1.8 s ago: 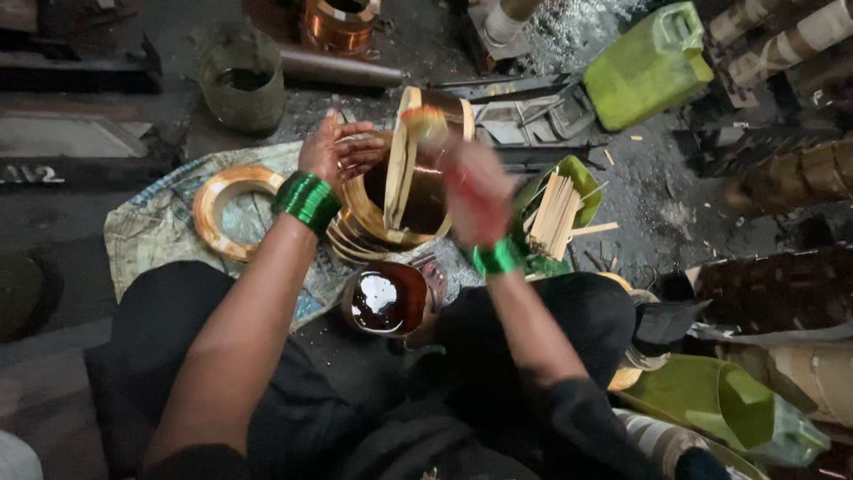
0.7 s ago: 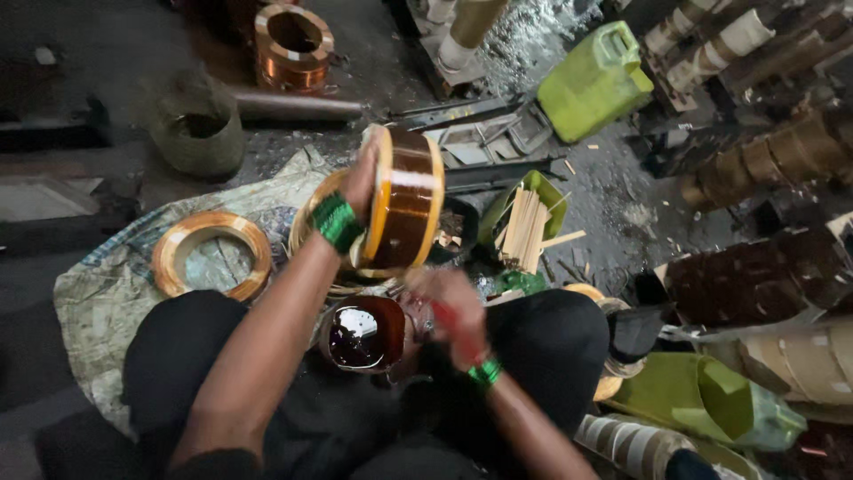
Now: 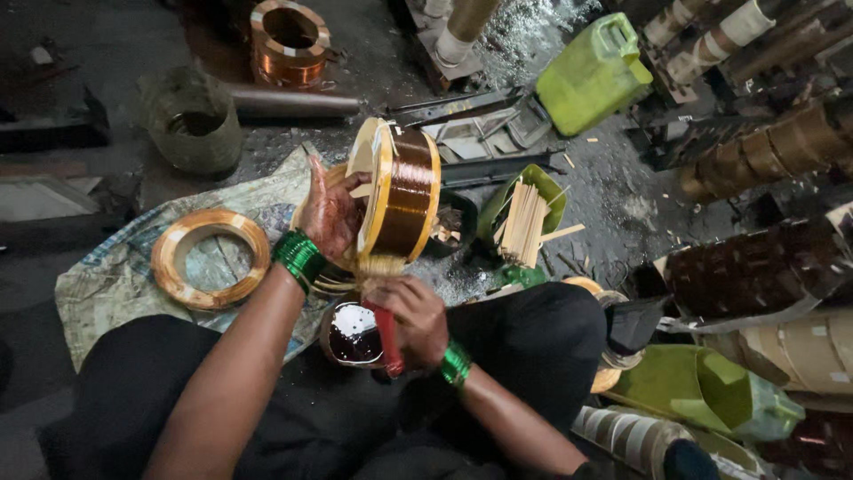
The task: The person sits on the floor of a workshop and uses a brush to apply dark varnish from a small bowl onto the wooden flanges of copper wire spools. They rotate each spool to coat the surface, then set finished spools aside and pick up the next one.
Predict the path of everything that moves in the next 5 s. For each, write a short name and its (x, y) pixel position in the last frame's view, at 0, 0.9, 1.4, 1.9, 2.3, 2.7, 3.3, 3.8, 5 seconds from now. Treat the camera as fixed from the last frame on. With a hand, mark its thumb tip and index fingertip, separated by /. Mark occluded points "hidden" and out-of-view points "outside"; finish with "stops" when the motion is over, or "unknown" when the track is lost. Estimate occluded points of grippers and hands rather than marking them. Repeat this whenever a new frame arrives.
red-handled paintbrush: (384, 320) (501, 205) (450, 270) (431, 73) (433, 240) (444, 111) (442, 83) (492, 283) (378, 319)
copper wire spool: (396, 193) (395, 188) (403, 186) (392, 193) (401, 182) (390, 189) (391, 195) (396, 187) (337, 185)
left hand: (308, 158)/(378, 179) (365, 150)/(397, 164) (348, 155)/(405, 168) (331, 139)/(394, 162) (367, 131)/(401, 140) (332, 160)/(399, 170) (329, 153)/(385, 160) (357, 146)/(387, 154) (262, 151)/(287, 142)
right hand: (386, 305)/(380, 289) (471, 212)/(478, 197) (427, 256)/(423, 247) (410, 93)/(432, 66) (416, 241)/(415, 229) (420, 133)/(421, 116) (432, 96)/(436, 74) (451, 262)/(446, 253) (378, 332)/(377, 322)

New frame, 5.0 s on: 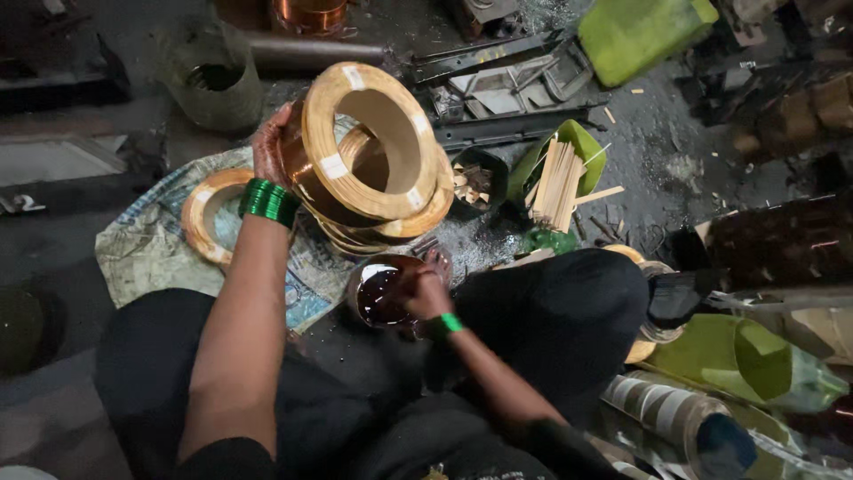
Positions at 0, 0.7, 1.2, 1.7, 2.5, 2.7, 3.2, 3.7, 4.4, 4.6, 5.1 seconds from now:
red-handled paintbrush: (404, 283) (424, 51) (461, 124) (476, 158) (416, 286) (489, 246) (446, 61) (474, 184) (501, 186) (527, 183) (517, 246)
copper wire spool: (363, 144) (363, 149) (366, 143) (364, 144) (405, 161) (405, 161) (405, 161) (405, 161) (400, 164) (401, 159) (364, 157)
left hand: (284, 107)/(309, 98) (295, 105)/(315, 96) (296, 109)/(321, 95) (291, 102)/(321, 92) (426, 208)/(412, 168) (289, 93)/(282, 84) (240, 81)/(248, 82) (287, 100)/(289, 103) (423, 248)/(405, 208) (400, 226)/(404, 208) (398, 213)/(378, 186)
right hand: (403, 295)/(402, 285) (388, 66)/(402, 73) (449, 135)/(449, 128) (449, 165)/(463, 160) (407, 299)/(402, 291) (469, 264)/(473, 242) (414, 79)/(429, 59) (471, 198)/(462, 181) (483, 203)/(482, 180) (487, 209)/(486, 185) (476, 269)/(477, 244)

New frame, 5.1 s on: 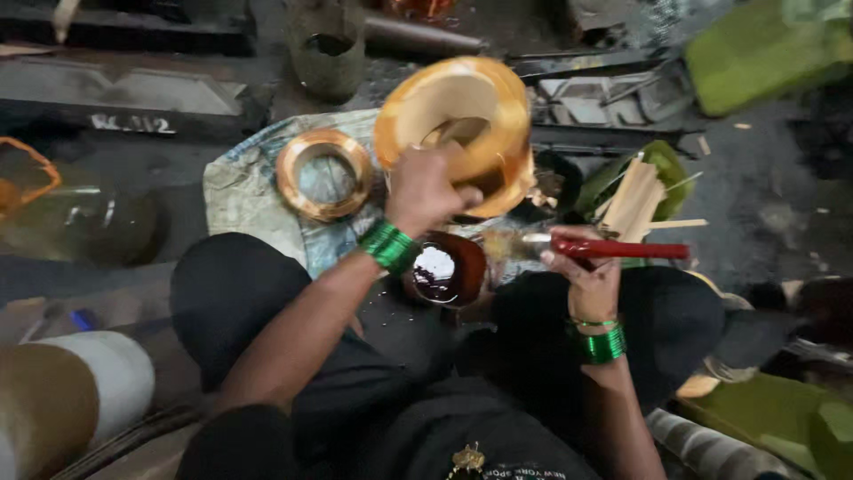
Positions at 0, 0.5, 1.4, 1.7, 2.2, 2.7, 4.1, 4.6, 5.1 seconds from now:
red-handled paintbrush: (580, 248) (430, 286) (429, 279) (433, 255) (446, 260) (458, 253) (374, 244) (386, 74) (459, 110)
copper wire spool: (450, 123) (316, 149) (350, 185) (350, 185) hidden hidden hidden hidden hidden
copper wire spool: (486, 184) (486, 184) (483, 156) (504, 133) (350, 149) (207, 174) stops
copper wire spool: hidden hidden hidden (453, 165) (453, 165) (450, 164) (340, 132) (340, 133) (345, 129)
left hand: (467, 191)/(452, 162) (363, 185)/(341, 170) (488, 203)/(481, 185) (412, 110)/(405, 118) (368, 204)/(348, 178) (453, 219)/(451, 165) (250, 78)/(277, 94) (264, 72)/(318, 87) (285, 98)/(342, 93)
right hand: (531, 263)/(537, 239) (430, 283)/(424, 278) (418, 285)/(416, 274) (412, 271)/(416, 267) (427, 270)/(432, 261) (438, 262)/(452, 253) (364, 220)/(354, 214) (375, 85)/(375, 68) (398, 122)/(395, 102)

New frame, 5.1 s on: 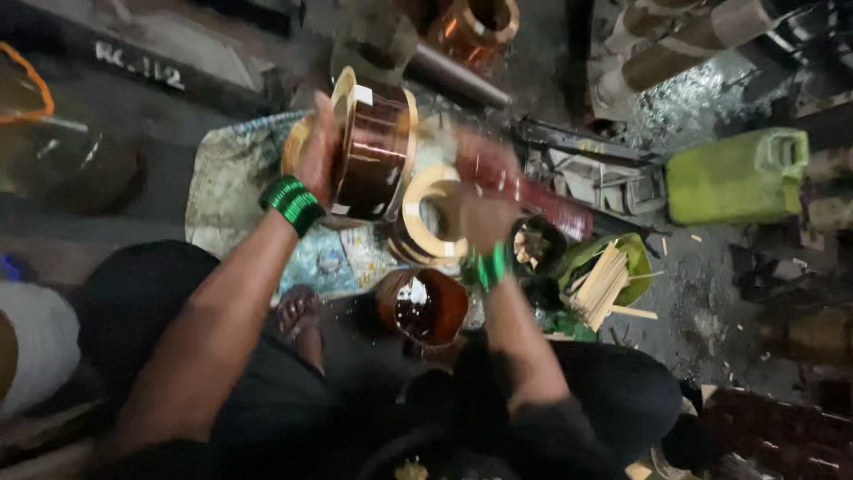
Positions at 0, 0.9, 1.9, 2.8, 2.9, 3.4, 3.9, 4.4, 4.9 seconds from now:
red-handled paintbrush: (493, 171) (367, 152) (469, 273) (502, 178) (458, 130) (407, 111) (394, 268) (437, 62) (417, 93)
copper wire spool: (373, 149) (364, 146) (368, 152) (366, 145) (366, 145) (360, 151) (374, 150) (375, 145) (357, 163)
left hand: (321, 99)/(374, 110) (269, 58)/(330, 91) (359, 64)/(394, 90) (294, 72)/(293, 75) (292, 74)/(294, 75) (308, 78)/(310, 74) (360, 48)/(397, 74) (302, 85)/(365, 120) (322, 79)/(355, 117)
right hand: (432, 163)/(435, 144) (371, 140)/(370, 124) (429, 284)/(433, 271) (489, 175)/(498, 160) (427, 126)/(451, 114) (412, 109)/(431, 77) (384, 262)/(380, 254) (406, 82)/(417, 62) (405, 94)/(416, 83)

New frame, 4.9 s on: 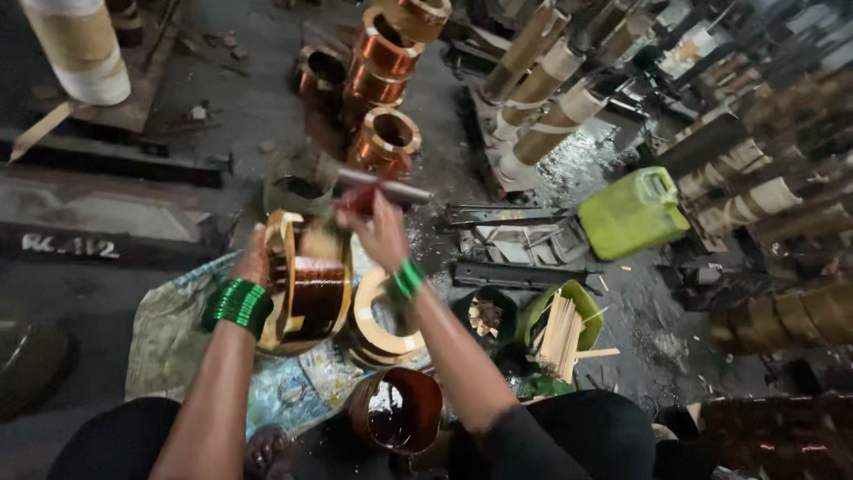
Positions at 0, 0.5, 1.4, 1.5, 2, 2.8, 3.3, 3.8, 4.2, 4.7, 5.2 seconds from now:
red-handled paintbrush: (349, 209) (364, 377) (400, 300) (352, 297) (327, 317) (355, 305) (429, 372) (373, 412) (395, 387) (415, 367) (421, 211)
copper wire spool: (307, 280) (309, 270) (268, 272) (261, 272) (261, 273) (261, 272) (277, 252) (291, 327) stops
copper wire spool: (389, 315) (389, 315) (389, 315) (389, 315) (389, 315) (389, 315) (389, 315) (391, 306) (393, 294) (357, 236) (302, 241)
left hand: (260, 215)/(296, 240) (281, 222)/(311, 222) (226, 234)/(256, 237) (198, 242)/(229, 228) (196, 247)/(227, 238) (201, 243)/(225, 230) (326, 312)/(312, 258) (389, 330)/(397, 308) (431, 302)/(417, 281) (340, 191)/(333, 202) (204, 187)/(292, 207)
right hand: (339, 213)/(346, 201) (355, 366)/(347, 358) (377, 315)/(380, 302) (338, 309)/(343, 293) (311, 322)/(308, 306) (335, 298)/(342, 293) (407, 375)/(412, 368) (364, 413)/(367, 397) (377, 401)/(383, 380) (406, 385)/(412, 377) (396, 225)/(420, 213)

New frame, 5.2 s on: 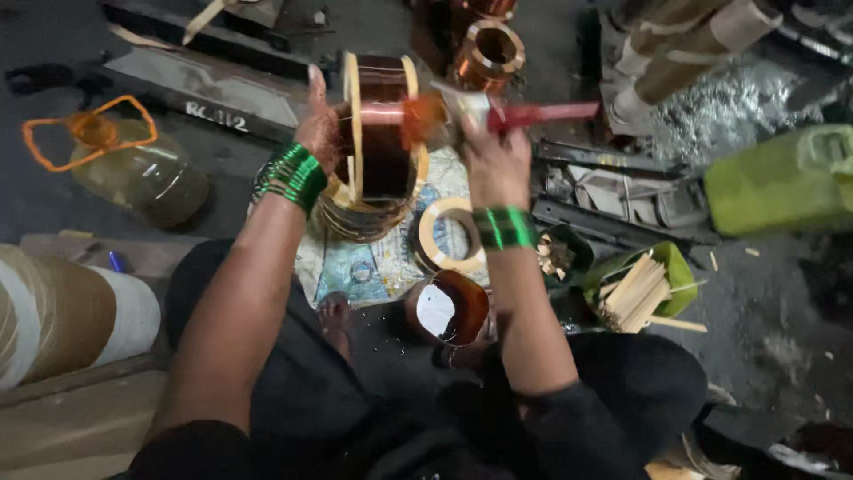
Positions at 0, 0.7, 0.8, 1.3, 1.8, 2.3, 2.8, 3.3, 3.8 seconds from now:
red-handled paintbrush: (496, 116) (422, 24) (445, 13) (474, 111) (437, 256) (422, 52) (453, 19) (443, 258) (408, 165)
copper wire spool: (380, 129) (390, 135) (392, 137) (397, 147) (406, 136) (401, 139) (412, 144) (408, 134) (405, 129)
left hand: (305, 64)/(377, 100) (317, 76)/(329, 79) (341, 81)/(351, 86) (344, 71)/(361, 92) (366, 67)/(410, 80) (324, 84)/(379, 102) (348, 85)/(385, 114) (373, 77)/(406, 88) (332, 78)/(394, 94)
right hand: (467, 125)/(495, 120) (407, 34)/outside (429, 34)/(447, 15) (441, 116)/(450, 97) (420, 234)/(416, 221) (396, 66)/(393, 50) (437, 46)/(441, 27) (426, 249)/(430, 237) (404, 157)/(401, 149)

